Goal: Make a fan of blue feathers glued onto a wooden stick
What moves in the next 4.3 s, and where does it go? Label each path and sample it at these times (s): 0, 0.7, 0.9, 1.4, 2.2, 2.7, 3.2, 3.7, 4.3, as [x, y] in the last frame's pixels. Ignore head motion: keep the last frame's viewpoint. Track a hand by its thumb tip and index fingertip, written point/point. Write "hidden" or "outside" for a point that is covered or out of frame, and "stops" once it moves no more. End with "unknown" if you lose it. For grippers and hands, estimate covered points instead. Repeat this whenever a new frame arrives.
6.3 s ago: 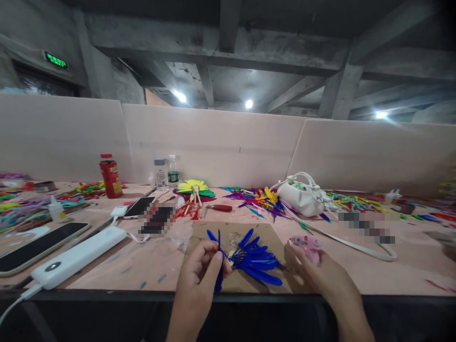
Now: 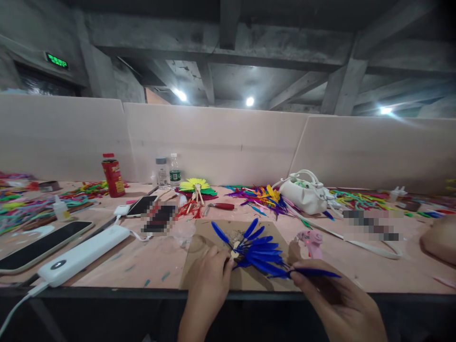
blue feather fan on a wooden stick: [251, 261] [265, 271] [265, 274] [263, 278] [267, 281] [265, 273] [247, 236] [271, 244] [250, 258]
blue feather: [313, 273] [307, 267] [302, 267] [294, 266] [290, 265] [277, 248] [225, 208] [246, 218] [214, 254]
right hand: [294, 272]/[293, 266] [290, 266]/[295, 261] [286, 266]/[290, 261] [283, 266]/[285, 261] [282, 260]/[289, 247] [290, 251]/[328, 232] unknown

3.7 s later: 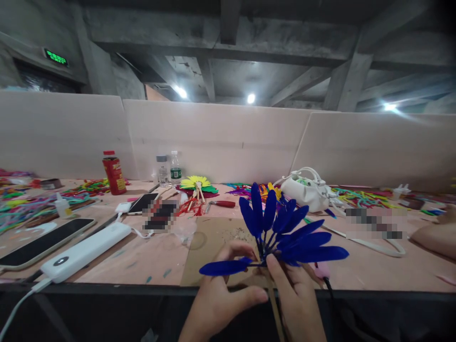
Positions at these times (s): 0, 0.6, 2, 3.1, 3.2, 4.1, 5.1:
blue feather fan on a wooden stick: [272, 241] [251, 255] [254, 253] [250, 257] [251, 256] [246, 249] [231, 251]
blue feather: [247, 216] [216, 251] [215, 249] [214, 257] [216, 255] [213, 244] [200, 248]
left hand: [262, 286]/[251, 254] [238, 263]/[239, 270] [239, 258]/[239, 265] [206, 245]/[211, 260] [208, 249]/[213, 260] [238, 265]/[238, 262] [241, 269]/[235, 276]
right hand: [268, 256]/[260, 259] [249, 268]/[249, 283] [247, 271]/[248, 283] [245, 275]/[249, 290] [246, 274]/[250, 290] [244, 276]/[239, 281] [244, 292]/[249, 309]

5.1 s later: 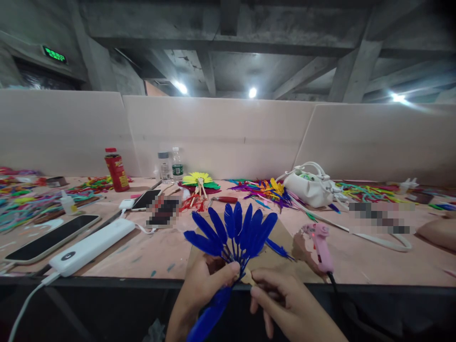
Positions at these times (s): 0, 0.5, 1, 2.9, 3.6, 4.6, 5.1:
blue feather fan on a wooden stick: [233, 246] [206, 241] [218, 220] [224, 214] [209, 211] [211, 211] [199, 212]
blue feather: [202, 243] [171, 244] [189, 206] [207, 193] [190, 194] [192, 193] [177, 195]
blue feather: hidden hidden hidden hidden [261, 215] [266, 217] [256, 197]
left hand: [243, 264]/[238, 270] [213, 254]/[208, 262] [191, 232]/[213, 246] [228, 233]/[231, 237] [217, 227]/[219, 228] [217, 229]/[220, 232] [209, 225]/[211, 237]
right hand: [247, 286]/[252, 302] [260, 291]/[254, 303] [248, 277]/[250, 294] [288, 194]/[289, 192] [266, 210]/[264, 207] [264, 213]/[265, 211] [254, 207]/[257, 208]

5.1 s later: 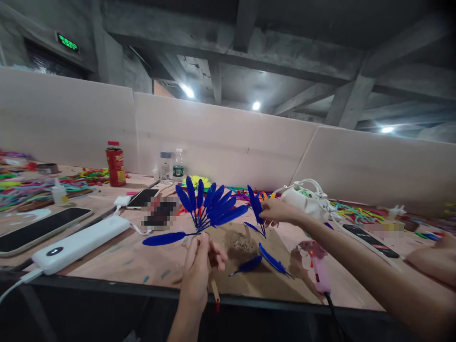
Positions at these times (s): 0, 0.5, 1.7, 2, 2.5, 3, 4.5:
blue feather fan on a wooden stick: [204, 217] [215, 214] [230, 213] [237, 217] [235, 216] [237, 218] [263, 251]
blue feather: [184, 198] [197, 197] [217, 190] [223, 196] [222, 195] [221, 194] hidden
blue feather: [258, 208] [244, 230] [309, 241] [300, 242] [327, 243] [312, 251] [269, 210]
blue feather: [252, 201] [236, 229] [253, 233] [251, 241] [257, 244] [256, 242] hidden
left hand: [214, 232]/[213, 244] [242, 243]/[225, 238] [243, 236]/[235, 243] [256, 244]/[242, 245] [252, 240]/[239, 242] [249, 238]/[236, 245] [253, 251]/[250, 261]
right hand: [255, 218]/[257, 219] [241, 242]/[247, 244] [296, 238]/[293, 237] [285, 239]/[283, 236] [309, 239]/[306, 237] [293, 248]/[294, 243] [266, 220]/[270, 228]

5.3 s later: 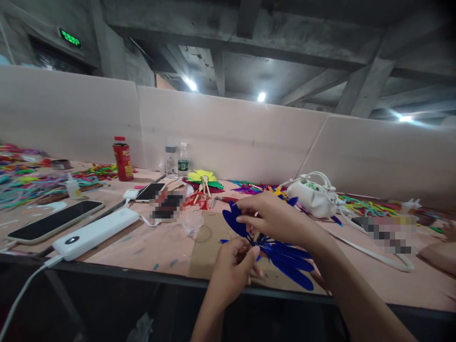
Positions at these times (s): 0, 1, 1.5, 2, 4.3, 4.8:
blue feather fan on a wooden stick: [268, 247] [258, 222] [275, 236] [282, 237] [258, 239] [258, 239]
blue feather: [237, 213] [216, 215] hidden hidden hidden hidden
left hand: [263, 246]/[257, 257] [252, 232]/[254, 243] [258, 254]/[265, 239] [262, 254]/[270, 238] unknown
right hand: [241, 216]/[242, 225] [265, 265]/[260, 280] [317, 275]/[307, 281] [309, 294]/[299, 276] [245, 193]/[250, 190] [246, 193]/[251, 191]

